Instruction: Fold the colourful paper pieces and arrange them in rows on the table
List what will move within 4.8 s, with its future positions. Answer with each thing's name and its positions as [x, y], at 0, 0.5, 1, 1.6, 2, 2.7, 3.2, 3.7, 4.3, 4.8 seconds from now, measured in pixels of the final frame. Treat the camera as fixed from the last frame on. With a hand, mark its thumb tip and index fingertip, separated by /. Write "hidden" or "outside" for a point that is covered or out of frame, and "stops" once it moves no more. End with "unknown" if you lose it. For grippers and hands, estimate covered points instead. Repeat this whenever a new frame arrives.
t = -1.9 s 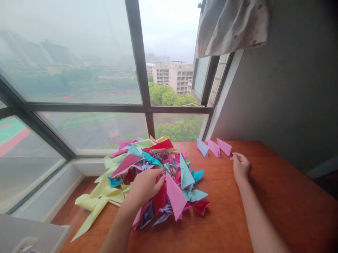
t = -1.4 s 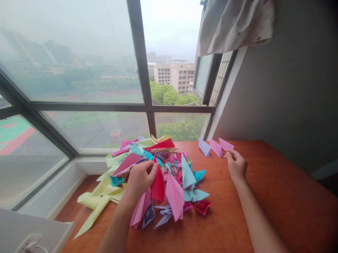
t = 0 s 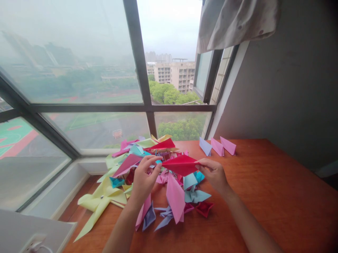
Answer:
red paper plane: [181, 165] [183, 170] [213, 146] [240, 145] stops
pink paper plane: [128, 164] [128, 164] [128, 164] [128, 164] [128, 164] [128, 164] [131, 161] [131, 160] [179, 170] [182, 170]
left hand: [162, 165]/[164, 160] [168, 170]/[168, 169] [167, 169]/[167, 168] [169, 171]/[170, 172] [169, 170]/[169, 172] [167, 168]/[168, 172] [123, 162]/[124, 157] [120, 165]/[123, 163] [169, 174]/[172, 173] [167, 172]/[172, 169]
right hand: [197, 166]/[194, 166] [197, 169]/[195, 170] [223, 153]/[222, 153] [245, 153]/[245, 154] [245, 152]/[245, 154] [246, 151]/[246, 151] [233, 149]/[232, 148] [224, 152]/[223, 152] [196, 172]/[193, 162] [196, 170]/[194, 169]

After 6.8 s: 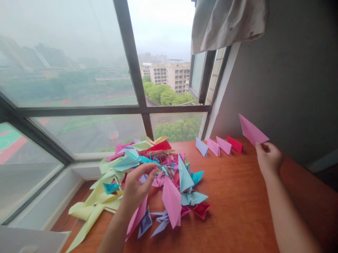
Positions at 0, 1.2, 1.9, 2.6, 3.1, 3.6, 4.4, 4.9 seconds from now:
pink paper plane: [252, 132] [246, 143] stops
light blue paper plane: [127, 162] [127, 162] [127, 162] [126, 164] [133, 163] [175, 182] [175, 171] [174, 172]
left hand: [156, 171]/[158, 168] [156, 170]/[158, 167] [119, 163]/[120, 160] [123, 168]/[126, 166] [130, 165]/[134, 161] [168, 182]/[174, 180] [158, 174]/[159, 172] [160, 174]/[163, 174]
right hand: [256, 144]/[257, 145] [252, 152]/[251, 152] [259, 155]/[260, 151] [203, 154]/[202, 151] [200, 160]/[198, 157] [186, 181]/[181, 173] [191, 171]/[189, 172] [192, 173]/[186, 173]

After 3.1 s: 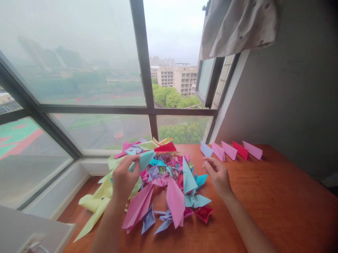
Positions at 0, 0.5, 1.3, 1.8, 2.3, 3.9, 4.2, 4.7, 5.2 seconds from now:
light blue paper plane: [144, 160] [180, 182] [180, 171] [179, 172] [179, 169] hidden hidden [266, 151] [266, 151]
left hand: [138, 162]/[141, 159] [173, 181]/[179, 180] [163, 172]/[165, 171] [165, 173]/[168, 173] [162, 171]/[165, 170] [161, 168]/[160, 160] [161, 169]/[160, 160] [162, 170]/[165, 167] [136, 160]/[138, 156]
right hand: [205, 163]/[202, 160] [190, 182]/[186, 173] [196, 173]/[193, 173] [196, 175]/[191, 175] [202, 169]/[198, 171] unknown

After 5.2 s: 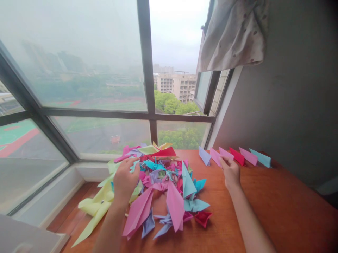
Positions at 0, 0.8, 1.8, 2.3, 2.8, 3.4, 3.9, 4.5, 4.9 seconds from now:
light blue paper plane: [134, 166] [135, 163] [146, 153] [180, 155] [186, 159] [202, 156] [220, 153] [213, 154] [211, 155]
left hand: [138, 163]/[140, 159] [137, 165]/[135, 158] [145, 164]/[145, 158] [175, 188]/[177, 168] [181, 195]/[186, 175] [174, 184]/[181, 175] [172, 183]/[179, 176] stops

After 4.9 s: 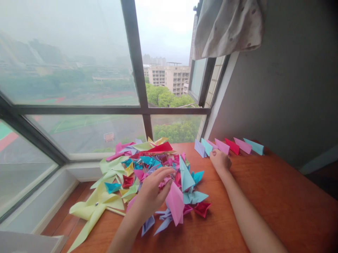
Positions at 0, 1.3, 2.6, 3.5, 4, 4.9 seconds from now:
pink paper plane: [175, 201] [175, 201] [183, 175] [215, 143] [222, 144] [223, 147]
left hand: [170, 180]/[178, 173] [159, 170]/[162, 169] [168, 177]/[170, 175] [158, 169]/[160, 168] [162, 170]/[164, 171] [144, 163]/[145, 164]
right hand: [213, 153]/[213, 153] [187, 179]/[187, 182] [197, 170]/[194, 169] [220, 153]/[221, 156] [227, 151]/[226, 152] [197, 164]/[194, 164]

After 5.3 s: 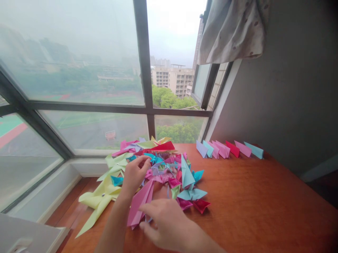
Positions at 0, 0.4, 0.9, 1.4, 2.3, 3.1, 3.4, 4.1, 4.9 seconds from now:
pink paper plane: [140, 203] [151, 208] [183, 179] [181, 168] [182, 169] [180, 167] [181, 166] [237, 144] [229, 149]
left hand: [151, 160]/[152, 160] [150, 160]/[152, 159] [167, 175]/[171, 166] [167, 169]/[169, 169] [168, 170]/[170, 165] [164, 167]/[166, 166] stops
right hand: [144, 226]/[141, 217] [155, 210]/[158, 213] [195, 173]/[193, 167] [192, 164]/[191, 161] [194, 168]/[193, 170] [194, 169]/[193, 171] [195, 167]/[195, 170] [240, 152]/[239, 154] [235, 155]/[235, 153]

